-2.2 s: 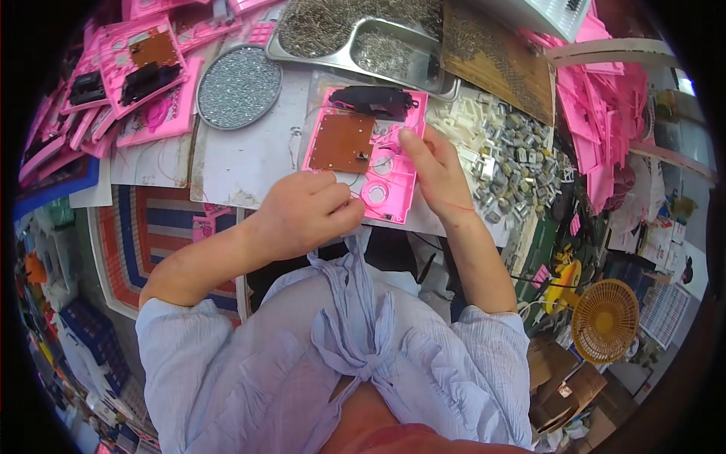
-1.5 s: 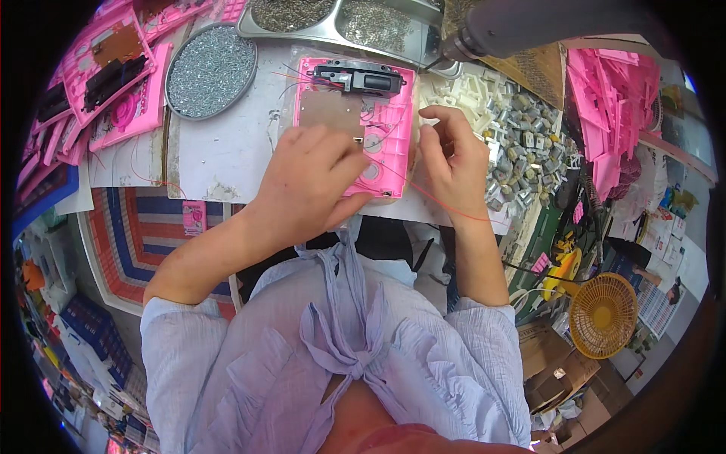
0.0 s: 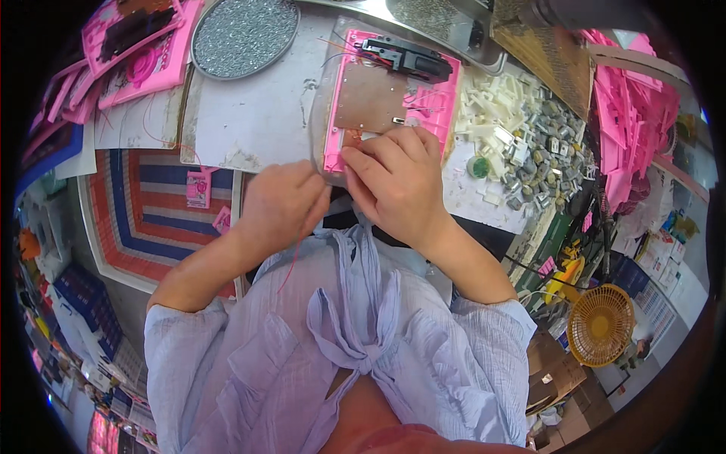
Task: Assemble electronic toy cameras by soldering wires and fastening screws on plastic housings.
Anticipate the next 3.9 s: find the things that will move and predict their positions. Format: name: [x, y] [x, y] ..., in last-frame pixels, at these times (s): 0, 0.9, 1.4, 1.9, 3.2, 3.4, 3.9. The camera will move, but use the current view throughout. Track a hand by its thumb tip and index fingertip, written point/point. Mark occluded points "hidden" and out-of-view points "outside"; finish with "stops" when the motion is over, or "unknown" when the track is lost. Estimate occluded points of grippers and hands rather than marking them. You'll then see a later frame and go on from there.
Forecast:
pink toy camera housing with circuit board: [391, 111] [392, 103] [392, 107] [391, 106] [415, 107] stops
left hand: [322, 191]/[318, 187] [318, 177]/[319, 164] [318, 180]/[320, 168] [319, 170]/[319, 157] [338, 159]/[345, 144] [441, 13]/[439, 6] [456, 5]/outside

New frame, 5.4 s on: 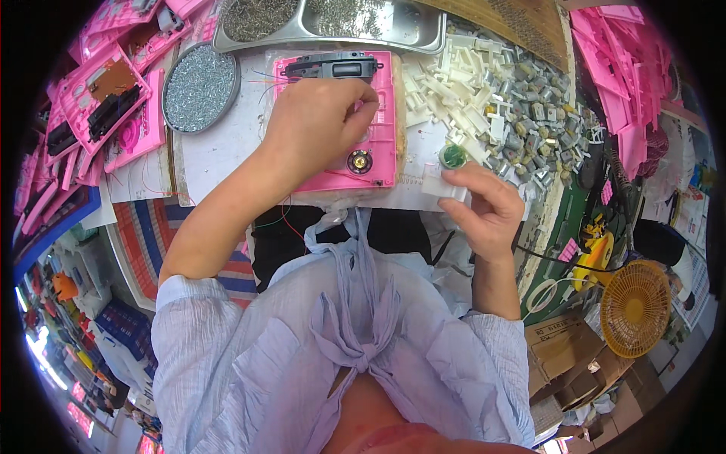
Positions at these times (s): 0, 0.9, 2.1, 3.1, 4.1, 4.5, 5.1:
clear plastic piece: [445, 184] [370, 132] hidden [373, 133] stops
small silver motor: hidden hidden hidden [533, 175] [480, 159] [451, 162] [393, 170]
left hand: [374, 108]/[367, 101] [348, 121]/[346, 114] [436, 145]/[433, 135] [502, 22]/[488, 11] [516, 13]/[506, 0] [483, 40]/[476, 35] [366, 190]/[365, 167]
right hand: [436, 202]/[444, 175] [398, 145]/[387, 126] [448, 155]/[455, 124] [538, 186]/[547, 183] [478, 175]/[483, 148] [467, 168]/[461, 145] [389, 199]/[385, 151]

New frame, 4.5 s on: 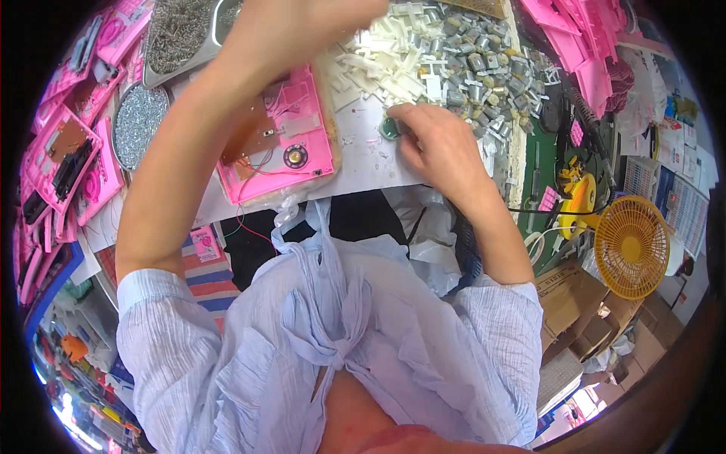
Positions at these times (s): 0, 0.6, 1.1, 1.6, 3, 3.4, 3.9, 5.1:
pink toy camera housing with circuit board: [276, 134] [276, 134] [276, 134] [276, 134] [276, 134] [264, 127] [262, 125] [250, 136]
small silver motor: [386, 133] [327, 158] [326, 162] [323, 186] [301, 90] [302, 93] [295, 97] hidden
left hand: outside [303, 185]/[294, 163] [306, 189]/[297, 168] [300, 196]/[294, 181] [282, 164]/[282, 151] [215, 115]/[201, 100] [232, 141]/[224, 142] [223, 152]/[212, 154]
right hand: [410, 135]/[396, 113] [325, 188]/[310, 142] [322, 190]/[307, 147] [326, 198]/[313, 178] [306, 102]/[305, 77] [304, 105]/[301, 83] [304, 96]/[293, 80] [258, 111]/[242, 107]

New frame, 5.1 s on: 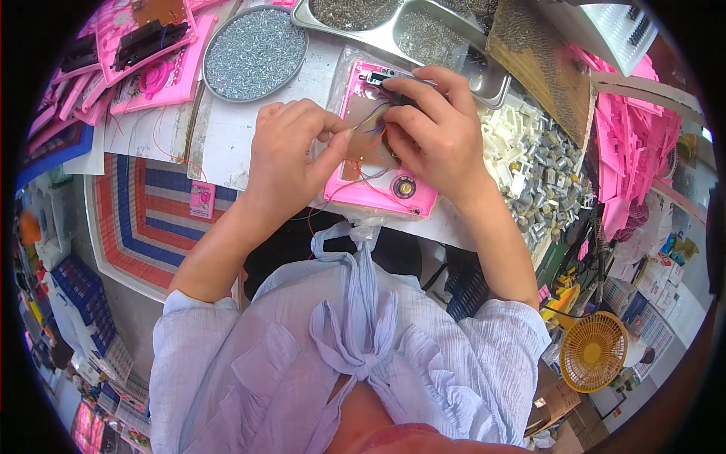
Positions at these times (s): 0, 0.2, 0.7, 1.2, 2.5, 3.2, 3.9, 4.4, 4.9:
pink toy camera housing with circuit board: [380, 142] [381, 140] [388, 140] [385, 142] [415, 149] stops
black soldering iron: hidden hidden hidden hidden hidden [580, 286] [479, 224] [479, 222] [487, 223]
left hand: [346, 139]/[336, 134] [343, 124]/[332, 125] [361, 90]/[353, 87] [367, 104]/[364, 76] [421, 138]/[424, 133] stops
right hand: [396, 125]/[393, 114] [398, 128]/[395, 115] [404, 98]/[402, 90] [399, 147]/[400, 134] [578, 253]/[584, 251] [583, 315]/[584, 301] [463, 227]/[485, 219] [463, 222]/[486, 216] [472, 224]/[495, 218]

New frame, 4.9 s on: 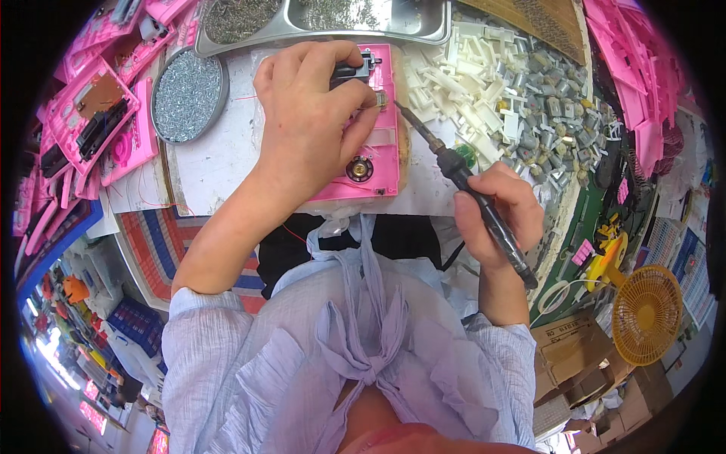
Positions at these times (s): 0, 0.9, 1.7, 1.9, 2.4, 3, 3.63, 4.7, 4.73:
black soldering iron: [468, 186] [479, 176] [455, 171] [441, 178] [462, 181] [480, 172] [477, 171] [449, 174] [449, 174]
left hand: [364, 111]/[361, 105] [364, 99]/[372, 94] [364, 106]/[362, 102] [364, 107]/[360, 104] [365, 104]/[362, 103] [283, 118]/[272, 94] [368, 98]/[365, 92] [363, 102]/[368, 97] [363, 102]/[367, 97]
right hand: [451, 191]/[476, 178] [461, 183]/[489, 169] [441, 177]/[461, 163] [430, 182]/[441, 178] [450, 186]/[469, 179] [466, 178]/[487, 168] [462, 177]/[485, 166] [440, 181]/[458, 169] [440, 180]/[458, 169]

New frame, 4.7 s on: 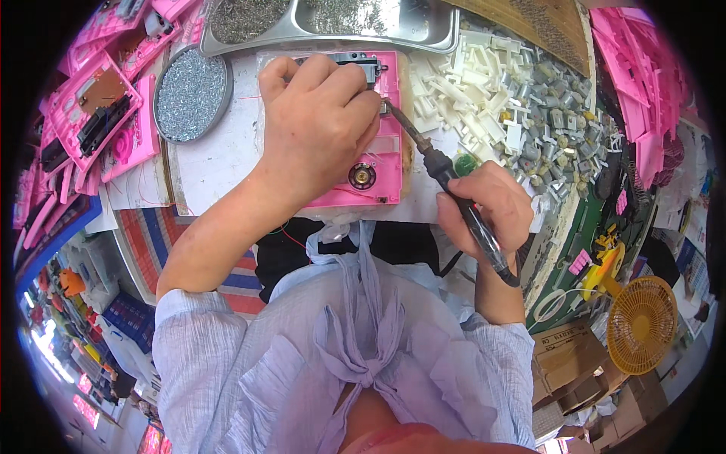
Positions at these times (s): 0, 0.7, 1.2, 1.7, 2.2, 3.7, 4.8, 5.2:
black soldering iron: [451, 184] [456, 184] [464, 183] [475, 185] [476, 155] [404, 72] [419, 164] [415, 162]
left hand: [368, 108]/[372, 104] [368, 110]/[373, 104] [368, 109]/[372, 105] [344, 112]/[340, 77] [309, 99]/[303, 88] [329, 107]/[324, 97] [328, 101]/[317, 95] [329, 100]/[316, 94]
right hand: [441, 190]/[460, 179] [446, 190]/[466, 181] [452, 190]/[473, 180] [460, 189]/[483, 180] [454, 175]/[481, 149] [353, 104]/[388, 40] [408, 162]/[413, 145] [400, 160]/[406, 143]

